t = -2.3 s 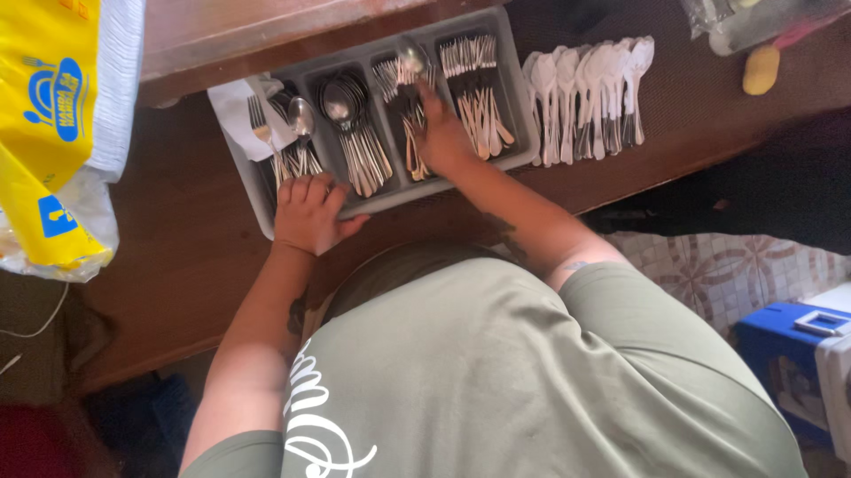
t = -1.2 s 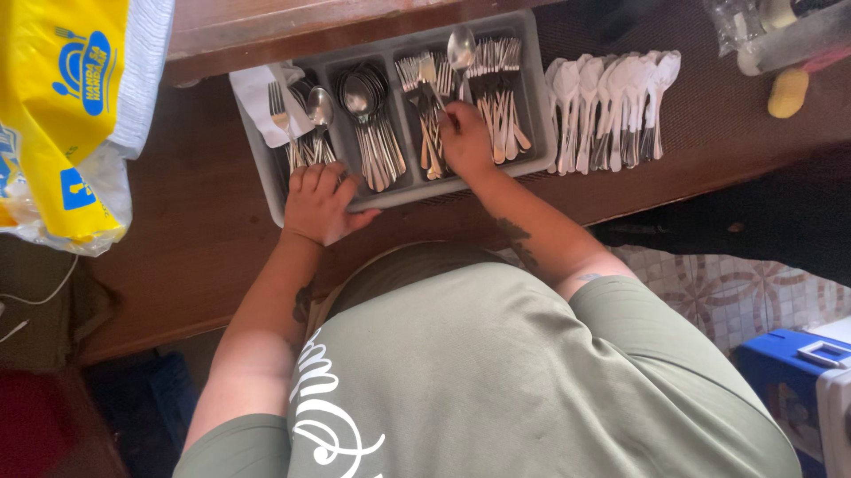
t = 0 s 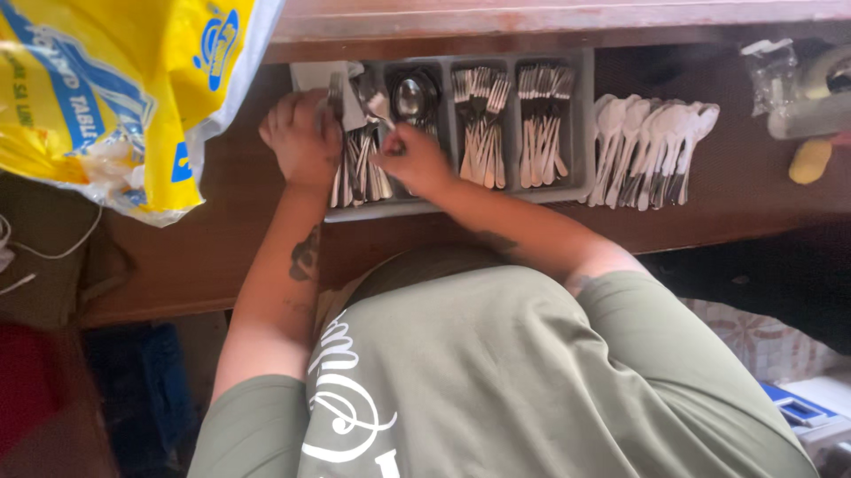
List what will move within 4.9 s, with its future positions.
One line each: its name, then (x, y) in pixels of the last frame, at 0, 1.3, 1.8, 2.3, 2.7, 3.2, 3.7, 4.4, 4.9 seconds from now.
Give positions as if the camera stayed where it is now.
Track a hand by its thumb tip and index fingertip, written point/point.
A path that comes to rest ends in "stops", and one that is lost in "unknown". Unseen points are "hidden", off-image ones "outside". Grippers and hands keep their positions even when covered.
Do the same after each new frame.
metal spoon and fork pair: (388, 126) (406, 126) (393, 132) (387, 123) (374, 117) (375, 110) (370, 130) (451, 113) (441, 115)
white paper napkins: (326, 88) (338, 92) (334, 93) (329, 92) (320, 87) (322, 86) (319, 81) (396, 147) (407, 146)
left hand: (328, 112)/(321, 93) (325, 99)/(307, 73) (326, 101)/(308, 73) (316, 100)/(299, 68) (300, 103)/(298, 75) (336, 108)/(306, 69) (324, 102)/(299, 66) (406, 197)/(423, 170) (379, 163)/(368, 148)
right hand: (373, 158)/(388, 152) (393, 155)/(394, 147) (392, 161)/(393, 152) (376, 151)/(378, 142) (359, 152)/(363, 144) (355, 144)/(366, 142) (362, 170)/(380, 168) (420, 136)/(428, 133) (417, 150)/(418, 136)

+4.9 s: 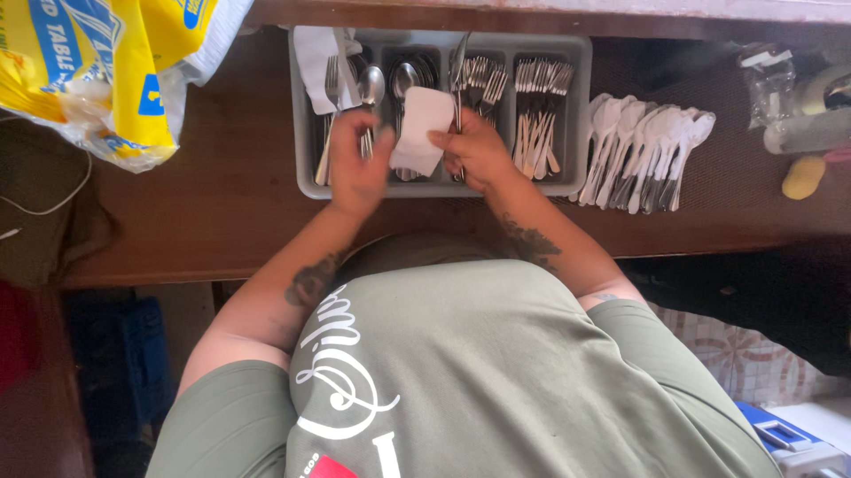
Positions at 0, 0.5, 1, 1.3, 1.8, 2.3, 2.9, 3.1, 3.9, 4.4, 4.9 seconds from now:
left hand: (397, 141)/(387, 126) (400, 138)/(388, 114) (400, 140)/(392, 116) (406, 144)/(393, 117) (402, 148)/(388, 116) (398, 144)/(378, 106) (403, 147)/(382, 106) (403, 145)/(382, 104) (391, 137)/(379, 101) (397, 144)/(408, 123) (393, 143)/(406, 128)

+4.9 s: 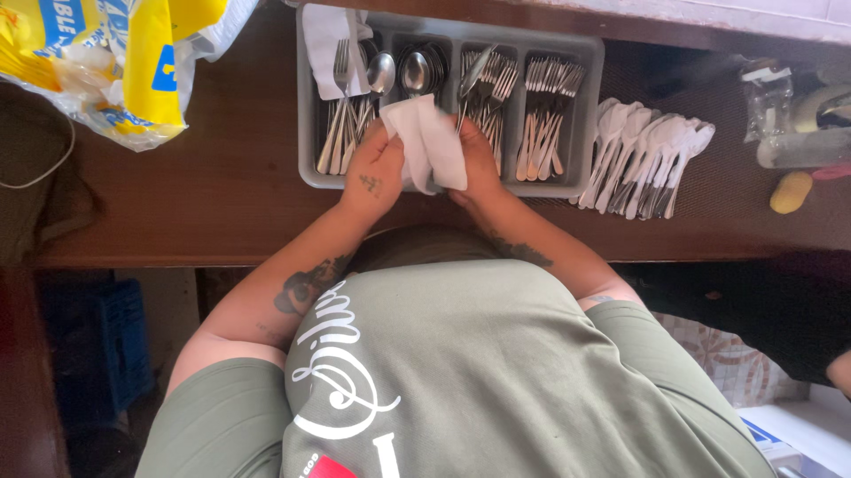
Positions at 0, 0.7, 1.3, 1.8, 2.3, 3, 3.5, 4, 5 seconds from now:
metal spoon and fork pair: (463, 109) (462, 111) (462, 113) (470, 117) (460, 114) (465, 113) (462, 112) (482, 107) (465, 112)
white paper napkins: (424, 141) (415, 130) (415, 138) (415, 129) (424, 139) (416, 130) (417, 123) (412, 115) (405, 119)
left hand: (398, 139)/(412, 124) (386, 129)/(402, 114) (394, 133)/(410, 117) (380, 114)/(400, 107) (361, 94)/(363, 85) (398, 144)/(433, 99) (409, 120)/(420, 94) (395, 111)/(406, 82) (388, 126)/(409, 78)
right hand: (441, 130)/(439, 126) (429, 139)/(428, 125) (425, 135)/(427, 126) (437, 128)/(436, 118) (438, 133)/(429, 132) (438, 132)/(436, 111) (437, 129)/(438, 101) (455, 113)/(458, 112) (434, 127)/(439, 118)

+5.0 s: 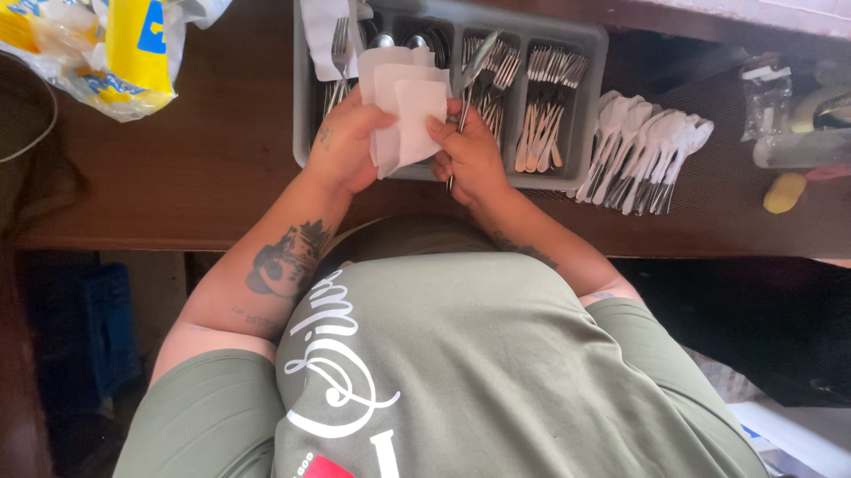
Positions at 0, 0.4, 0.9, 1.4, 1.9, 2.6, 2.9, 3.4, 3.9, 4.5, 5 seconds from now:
metal spoon and fork pair: (465, 106) (465, 107) (465, 105) (485, 95) (493, 98) (435, 159) (432, 161) (452, 184) (447, 187) (444, 181) (439, 174)
white paper napkins: (404, 110) (402, 111) (410, 104) (405, 83) (393, 114) (383, 106) (391, 112) (462, 142) (450, 147) (461, 142) (464, 139)
left hand: (388, 116)/(411, 69) (390, 133)/(411, 69) (409, 112)/(419, 73) (412, 109)/(413, 68) (362, 94)/(369, 60) (369, 84)/(405, 71) (401, 87)/(416, 83) (473, 143)/(462, 21) (462, 153)/(461, 20) (451, 151)/(456, 25) (449, 135)/(449, 13)
right hand: (434, 120)/(438, 112) (432, 120)/(438, 112) (431, 121)/(440, 114) (431, 122)/(460, 111) (501, 121)/(489, 103) (442, 177)/(423, 149) (434, 171)/(417, 141) (469, 164)/(479, 120) (532, 118)/(561, 88) (494, 128)/(509, 99) (494, 144)/(475, 92)

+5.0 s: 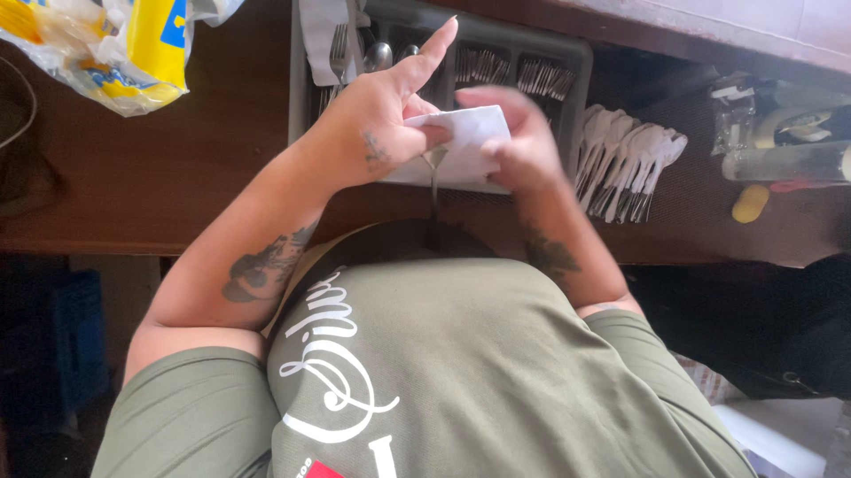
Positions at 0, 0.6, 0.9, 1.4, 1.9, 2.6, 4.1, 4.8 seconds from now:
metal spoon and fork pair: (433, 175) (425, 179) (435, 180) (439, 176) (448, 177) (435, 178) (411, 127) (414, 119)
white paper napkins: (459, 142) (418, 142) (425, 149) (433, 155) (447, 167) (433, 162) (370, 100) (384, 95)
left hand: (445, 137)/(447, 18) (426, 134)/(441, 25) (437, 142)/(453, 35) (436, 128)/(465, 119) (456, 145)/(456, 148) (434, 147)/(444, 135) (389, 96)/(383, 58) (402, 90)/(393, 42)
right hand: (487, 147)/(469, 97) (445, 179)/(426, 144) (444, 137)/(458, 123) (456, 132)/(470, 127) (458, 138)/(466, 137) (434, 146)/(437, 129) (429, 164)/(433, 168) (450, 132)/(427, 149)

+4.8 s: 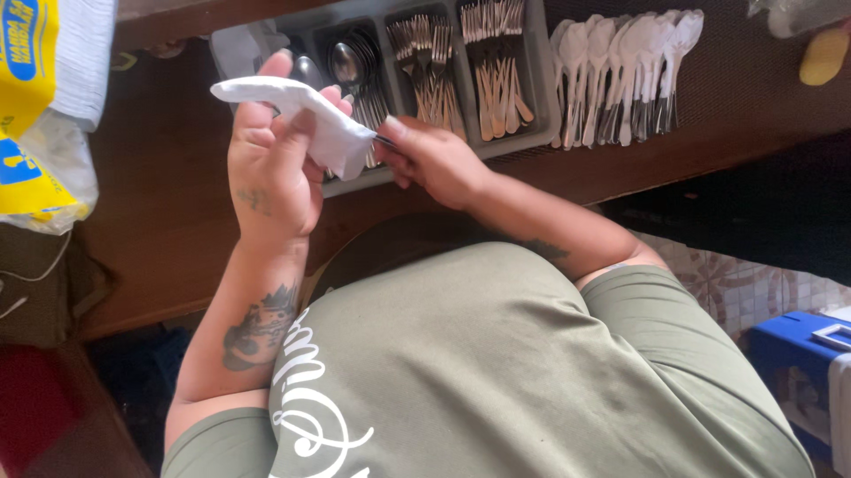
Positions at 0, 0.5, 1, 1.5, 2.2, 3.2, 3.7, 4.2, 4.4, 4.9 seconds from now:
metal spoon and fork pair: (343, 126) (326, 132) (332, 141) (323, 130) (319, 123) (394, 107) (461, 83) (585, 81) stops
white paper napkins: (303, 114) (278, 107) (283, 117) (274, 101) (272, 91) (366, 67) (435, 54) (584, 56) stops
left hand: (304, 110)/(285, 60) (321, 127)/(324, 106) (329, 132)/(336, 122) (324, 115)/(331, 107) (328, 115)/(337, 111) (419, 118)/(429, 114) (433, 142)/(416, 96) (356, 169)/(337, 124) (353, 165)/(335, 125) (342, 163)/(328, 123)
right hand: (393, 123)/(379, 146) (380, 154)/(387, 151) (403, 160)/(393, 192) (387, 159)/(395, 152) (381, 168)/(384, 169) (425, 153)/(422, 141) (488, 124)/(494, 111) (577, 120)/(584, 117) (572, 120)/(584, 116) (499, 80)/(512, 60)

